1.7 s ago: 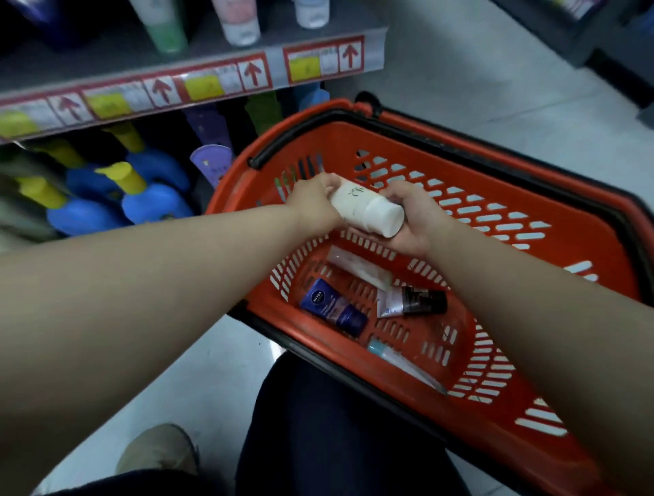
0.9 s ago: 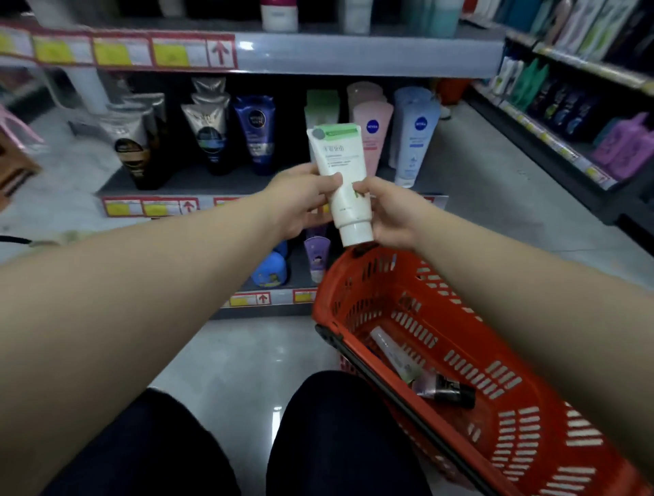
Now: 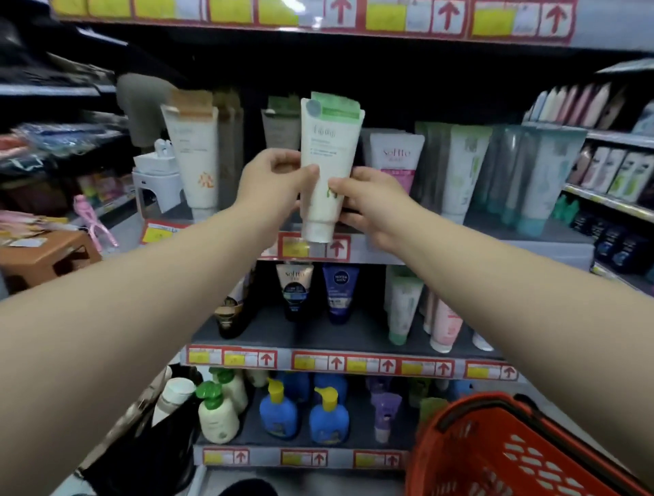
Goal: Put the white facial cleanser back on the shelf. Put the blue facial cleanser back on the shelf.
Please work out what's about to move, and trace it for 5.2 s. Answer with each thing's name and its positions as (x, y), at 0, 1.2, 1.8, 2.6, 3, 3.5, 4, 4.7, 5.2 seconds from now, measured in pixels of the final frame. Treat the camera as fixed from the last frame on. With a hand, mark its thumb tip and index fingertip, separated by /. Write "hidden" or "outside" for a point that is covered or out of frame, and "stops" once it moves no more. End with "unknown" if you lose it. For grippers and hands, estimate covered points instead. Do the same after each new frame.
white cleanser tube with green top edge: (327, 167) (266, 152) (272, 163) hidden hidden hidden hidden hidden hidden
left hand: (314, 166)/(305, 156) (266, 191)/(273, 163) (331, 251)/(332, 210) outside/(472, 441) outside/(486, 486) outside outside outside outside
right hand: (328, 185)/(327, 176) (281, 174)/(287, 160) (349, 240)/(343, 208) outside/(492, 459) outside outside outside outside outside

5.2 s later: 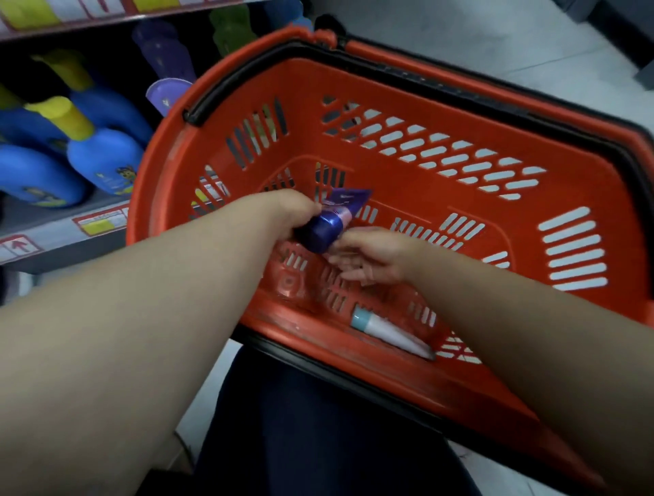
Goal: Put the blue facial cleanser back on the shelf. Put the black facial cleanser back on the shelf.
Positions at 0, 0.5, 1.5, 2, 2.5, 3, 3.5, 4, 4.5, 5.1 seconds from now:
blue Nivea Men cleanser tube: (331, 218) (316, 142) outside outside outside outside outside outside stops
left hand: (319, 212)/(325, 223) (318, 159)/(322, 162) outside outside outside outside outside outside (296, 168)/(298, 109) (331, 255)/(346, 242)
right hand: (333, 244)/(328, 240) (319, 156)/(315, 157) outside outside outside outside outside outside (319, 168)/(311, 121) (400, 267)/(385, 236)

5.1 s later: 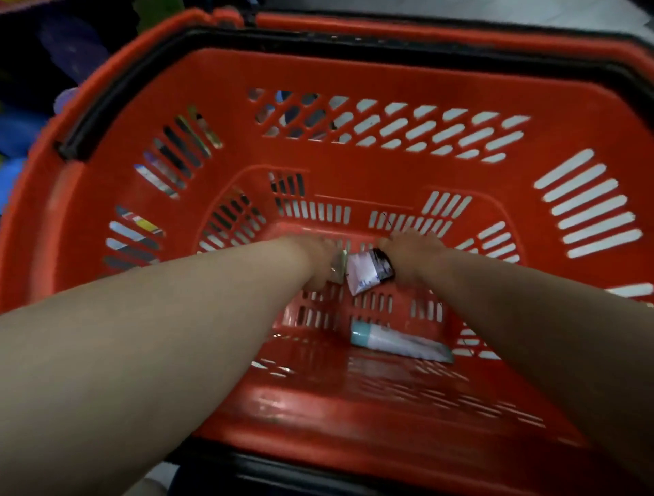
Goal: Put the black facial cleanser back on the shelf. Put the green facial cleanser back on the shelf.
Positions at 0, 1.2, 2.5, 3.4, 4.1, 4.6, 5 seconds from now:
black and silver Softto cleanser tube: (378, 267) (281, 171) hidden outside outside stops
left hand: (314, 274)/(331, 255) (262, 166)/(268, 168) unknown
right hand: (397, 277)/(377, 242) (266, 219)/(302, 181) unknown

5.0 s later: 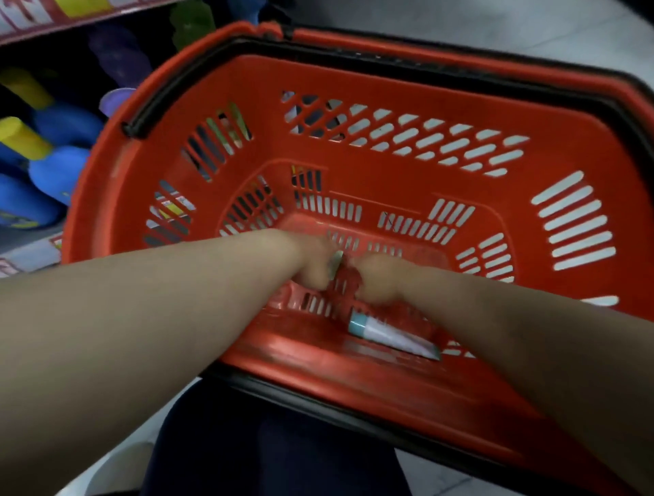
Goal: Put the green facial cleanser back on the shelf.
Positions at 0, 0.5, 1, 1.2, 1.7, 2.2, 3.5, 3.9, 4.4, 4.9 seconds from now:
slim pale green cleanser tube: (331, 263) (331, 263) (279, 246) (284, 269) (296, 233) (284, 175) outside outside outside outside
left hand: (325, 274)/(329, 261) (319, 282)/(319, 259) (301, 277)/(299, 264) (298, 277)/(295, 270) (293, 265)/(297, 225) (304, 175)/(310, 172) outside outside outside outside
right hand: (352, 287)/(349, 275) (369, 325)/(365, 311) (308, 286)/(308, 240) (308, 288)/(310, 269) (319, 233)/(310, 232) (293, 132)/(302, 175) outside outside outside outside

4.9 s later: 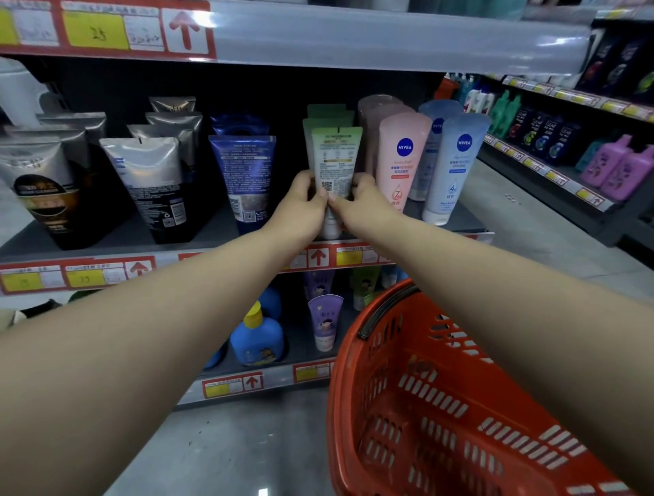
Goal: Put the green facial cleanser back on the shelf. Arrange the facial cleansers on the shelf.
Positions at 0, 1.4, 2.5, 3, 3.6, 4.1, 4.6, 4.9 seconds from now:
black and silver Softto cleanser tube: (153, 190) (153, 190) (153, 190) (156, 185) (154, 188) (143, 183) (167, 186) (170, 186)
left hand: (325, 187)/(326, 170) (351, 232)/(343, 219) (154, 284)/(142, 231) (158, 254)/(136, 194) (159, 239)/(151, 206) (171, 210)/(162, 204) (162, 216)/(173, 200) (169, 221)/(177, 200)
right hand: (328, 191)/(341, 178) (331, 227)/(342, 208) (170, 270)/(187, 227) (157, 246)/(187, 218) (179, 246)/(189, 218) (179, 252)/(175, 220) (176, 217)/(196, 190) (174, 214)/(200, 186)

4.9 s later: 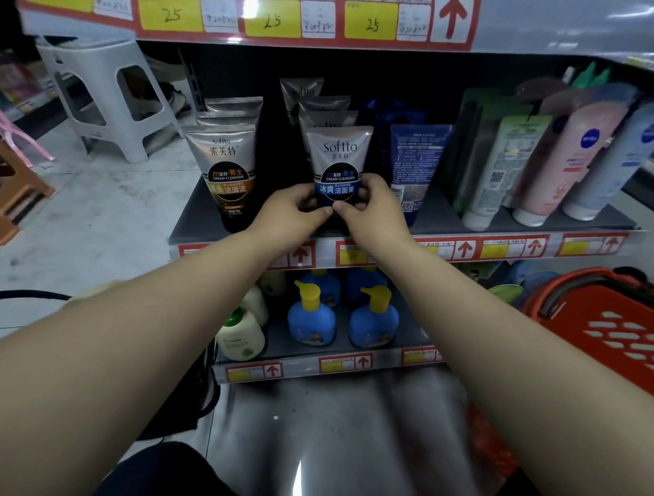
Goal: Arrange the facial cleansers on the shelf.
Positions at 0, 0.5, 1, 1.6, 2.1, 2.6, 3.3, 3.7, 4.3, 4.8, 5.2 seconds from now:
left hand: (330, 208)/(332, 187) (314, 203)/(301, 185) (389, 213)/(387, 177) (437, 210)/(393, 174) (408, 188)/(398, 176) (402, 193)/(397, 181) (427, 207)/(421, 183) (488, 198)/(483, 171) (518, 194)/(496, 175) (503, 182)/(493, 174) (495, 191)/(490, 179)
right hand: (334, 202)/(352, 174) (337, 201)/(353, 185) (416, 185)/(441, 172) (436, 195)/(427, 189) (414, 202)/(429, 182) (404, 203)/(425, 186) (465, 200)/(477, 188) (491, 192)/(518, 183) (513, 205)/(508, 206) (497, 197)/(503, 188) (493, 195)/(509, 191)

